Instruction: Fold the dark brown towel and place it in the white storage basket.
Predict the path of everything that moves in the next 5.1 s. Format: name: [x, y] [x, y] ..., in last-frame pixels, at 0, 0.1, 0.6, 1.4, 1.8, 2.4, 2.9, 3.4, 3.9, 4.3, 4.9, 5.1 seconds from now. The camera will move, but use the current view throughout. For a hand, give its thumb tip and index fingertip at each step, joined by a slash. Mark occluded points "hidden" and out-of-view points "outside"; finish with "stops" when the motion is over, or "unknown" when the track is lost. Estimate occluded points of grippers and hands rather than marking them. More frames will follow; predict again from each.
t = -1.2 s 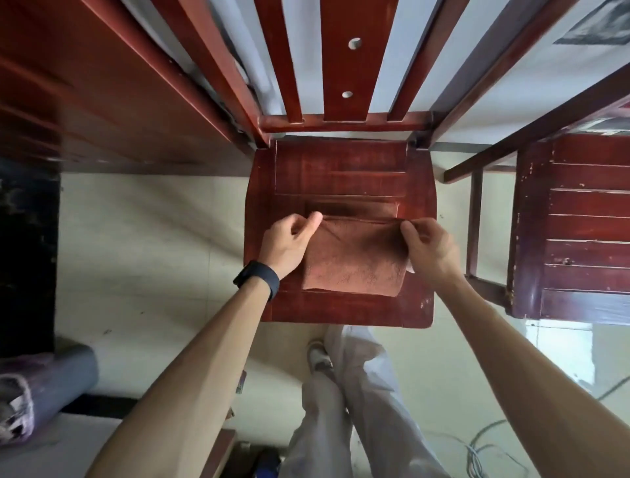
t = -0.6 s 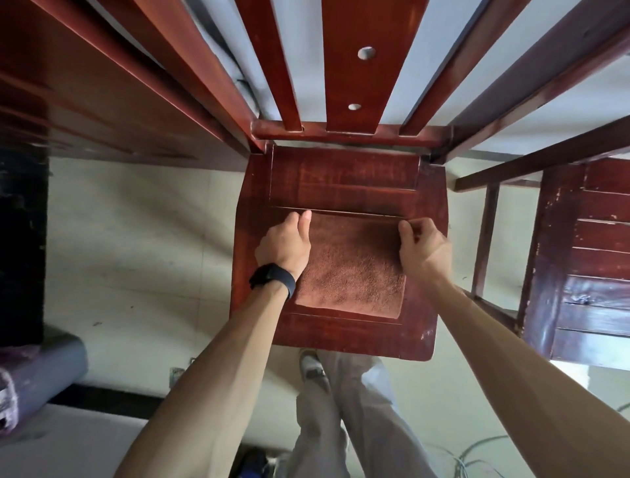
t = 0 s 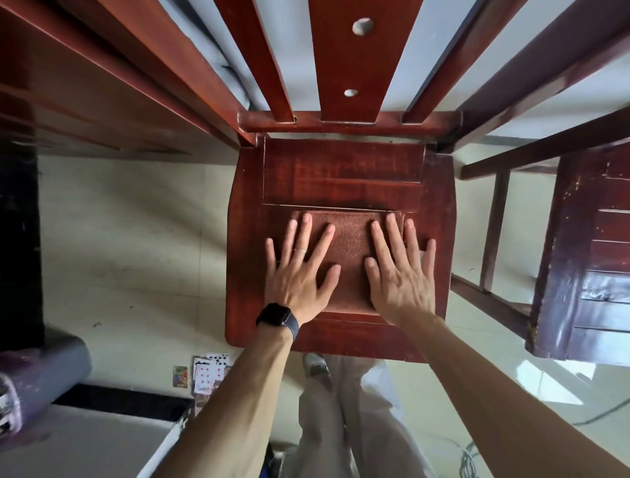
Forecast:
dark brown towel: [348, 262] [348, 262] [347, 262] hidden hidden hidden hidden hidden outside outside outside outside
left hand: [333, 268]/[326, 227] [336, 267]/[325, 224] [310, 256]/[296, 249] unknown
right hand: [372, 259]/[378, 223] [369, 258]/[382, 222] [384, 254]/[402, 249] unknown

